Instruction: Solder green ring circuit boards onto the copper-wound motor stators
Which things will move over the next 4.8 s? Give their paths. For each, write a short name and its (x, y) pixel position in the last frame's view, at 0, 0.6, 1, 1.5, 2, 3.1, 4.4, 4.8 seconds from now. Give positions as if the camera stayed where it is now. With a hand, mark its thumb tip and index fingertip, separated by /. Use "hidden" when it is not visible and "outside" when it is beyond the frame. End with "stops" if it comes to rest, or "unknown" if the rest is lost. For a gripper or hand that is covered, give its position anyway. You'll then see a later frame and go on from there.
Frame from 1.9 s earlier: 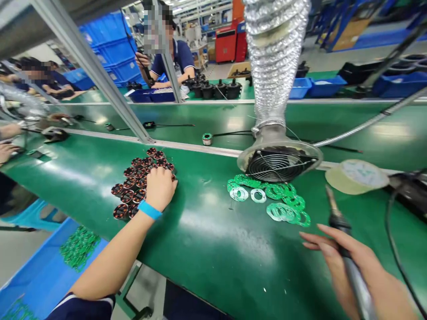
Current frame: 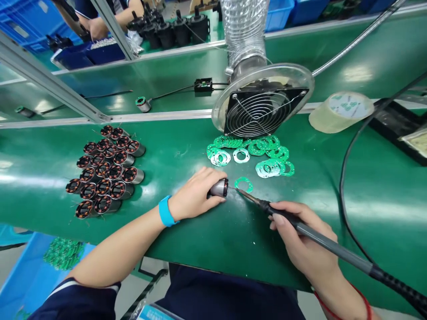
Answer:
soldering iron: (304, 229) (292, 243) (299, 229) (298, 230) (289, 230) (255, 198) (277, 224) (274, 228)
copper-wound motor stator: (219, 188) (221, 188) (221, 189) (221, 188) (222, 190) (221, 198) (225, 201) (226, 202)
green ring circuit board: (244, 186) (244, 186) (244, 186) (244, 186) (244, 186) (228, 195) (230, 200) (229, 200)
left hand: (223, 197)/(228, 182) (224, 196)/(230, 183) (224, 197)/(230, 183) (224, 197)/(228, 183) (224, 197)/(229, 184) (219, 205)/(224, 191) (214, 192)/(215, 199) (212, 194)/(213, 199)
right hand: (274, 211)/(269, 207) (267, 219)/(262, 215) (276, 212)/(274, 207) (273, 212)/(269, 208) (268, 216)/(265, 199) (228, 199)/(234, 179) (265, 221)/(255, 207) (262, 222)/(250, 212)

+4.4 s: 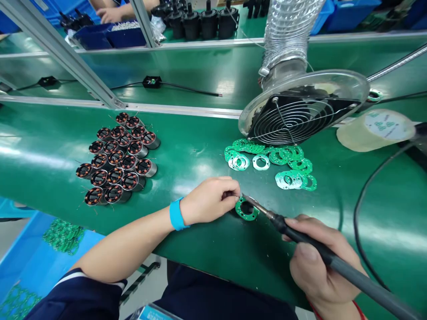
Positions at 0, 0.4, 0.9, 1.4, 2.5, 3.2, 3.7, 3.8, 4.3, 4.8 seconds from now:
soldering iron: (310, 244) (308, 249) (295, 238) (272, 216) (314, 248) (277, 223) (318, 247) (319, 248) (278, 222) (286, 216)
copper-wound motor stator: (244, 209) (245, 210) (245, 209) (252, 205) (253, 205) (252, 204) (250, 205) (250, 205) (252, 205) (262, 204)
green ring circuit board: (248, 208) (247, 208) (247, 208) (253, 202) (254, 202) (253, 202) (253, 202) (253, 203) (253, 202) (263, 201)
left hand: (231, 197)/(233, 205) (230, 199)/(232, 205) (229, 198)/(230, 204) (242, 199)/(238, 199) (235, 195)/(237, 201) (237, 194)/(238, 194) (245, 188)/(244, 192) (246, 188)/(244, 192) (246, 189)/(245, 192) (241, 209)/(245, 210)
right hand: (294, 238)/(285, 222) (290, 239)/(280, 227) (266, 220)/(267, 194) (250, 208)/(252, 188) (297, 238)/(283, 224) (252, 208)/(255, 186) (310, 243)/(288, 223) (309, 240)/(288, 223) (257, 211)/(257, 187) (256, 209)/(270, 185)

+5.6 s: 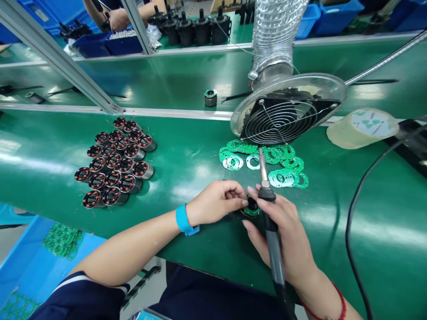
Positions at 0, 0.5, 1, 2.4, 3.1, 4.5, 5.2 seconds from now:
soldering iron: (271, 227) (309, 240) hidden (306, 235) (298, 230) (306, 220) (314, 231)
copper-wound motor stator: (250, 207) (248, 206) (249, 206) (251, 196) (250, 217) (250, 201) (253, 212)
green ring circuit board: (252, 206) (251, 203) (251, 203) (255, 210) (252, 216) (256, 211) (255, 210)
left hand: (248, 202)/(244, 202) (234, 196)/(236, 200) (234, 196)/(235, 199) (242, 205)/(257, 173) (254, 219)/(258, 198) (249, 212)/(252, 184) (264, 218)/(260, 201)
right hand: (248, 215)/(250, 197) (294, 233)/(282, 216) unknown

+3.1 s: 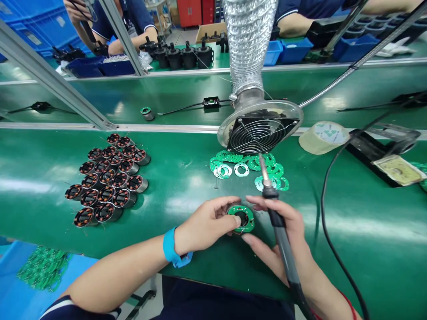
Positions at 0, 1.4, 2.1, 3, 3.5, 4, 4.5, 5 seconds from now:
soldering iron: (278, 227) (284, 218) (290, 226) (280, 223) (306, 226) (359, 180) (333, 192) (305, 206)
copper-wound motor stator: (240, 220) (239, 205) (241, 215) (244, 230) (238, 209) (211, 117) (190, 114) (190, 114)
green ring circuit board: (241, 219) (243, 214) (242, 213) (244, 229) (240, 205) (212, 113) (189, 110) (189, 110)
copper-wound motor stator: hidden hidden hidden hidden hidden hidden (137, 183) (192, 201)
left hand: (243, 221)/(246, 202) (239, 215)/(239, 190) (250, 219)/(247, 205) (246, 233)/(255, 221) (238, 206)/(240, 202) (210, 109)/(206, 110) (146, 166)/(141, 168) (197, 208)/(190, 190)
right hand: (246, 228)/(258, 201) (257, 210)/(259, 195) (258, 217)/(266, 198) (251, 223)/(259, 196) (284, 230)/(278, 216) (337, 170)/(336, 155) unknown

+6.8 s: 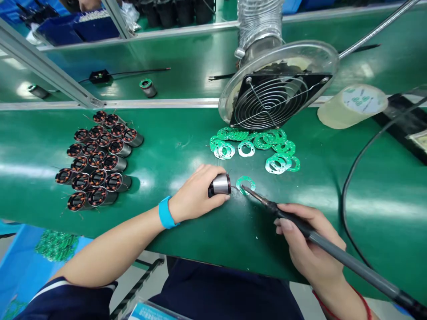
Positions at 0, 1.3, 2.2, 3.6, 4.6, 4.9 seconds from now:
soldering iron: (308, 232) (299, 237) (293, 233) (251, 208) (288, 225) (280, 231)
copper-wound motor stator: (221, 185) (223, 186) (224, 188) (230, 199) stops
green ring circuit board: (246, 185) (246, 185) (246, 185) (233, 198) stops
left hand: (225, 194)/(227, 179) (227, 195)/(229, 180) (226, 196)/(229, 182) (222, 192)/(226, 188) (218, 188)/(218, 190) (219, 188)/(218, 189)
right hand: (279, 215)/(276, 208) (272, 219)/(270, 213) (269, 219)/(270, 200) (231, 204)/(227, 184) (279, 222)/(259, 205) (267, 228)/(251, 215)

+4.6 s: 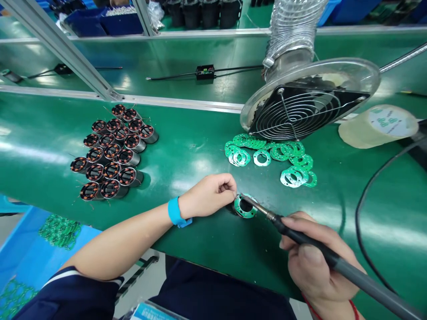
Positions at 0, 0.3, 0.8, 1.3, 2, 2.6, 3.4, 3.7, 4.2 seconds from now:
soldering iron: (312, 245) (305, 251) (270, 228) (273, 215) (273, 216) (312, 237) (313, 231) (276, 224) (272, 227)
copper-wound motor stator: (243, 207) (244, 207) (244, 206) (249, 204) stops
green ring circuit board: (246, 205) (247, 205) (246, 205) (253, 202) (252, 201) (252, 202) (253, 201) (253, 201) (251, 204)
left hand: (232, 195)/(233, 197) (233, 195)/(233, 197) (231, 196)/(232, 198) (234, 198)/(235, 200) (241, 194)/(240, 196) (233, 198)/(237, 202) (233, 199)/(234, 202) (232, 198)/(235, 199) (243, 199)/(242, 199)
right hand: (302, 241)/(280, 220) (289, 244)/(272, 228) (248, 213)/(241, 192) (249, 208)/(252, 189) (249, 208)/(250, 190) (283, 223)/(288, 201) (284, 223)/(282, 198) (252, 210)/(248, 186) (247, 213)/(246, 196)

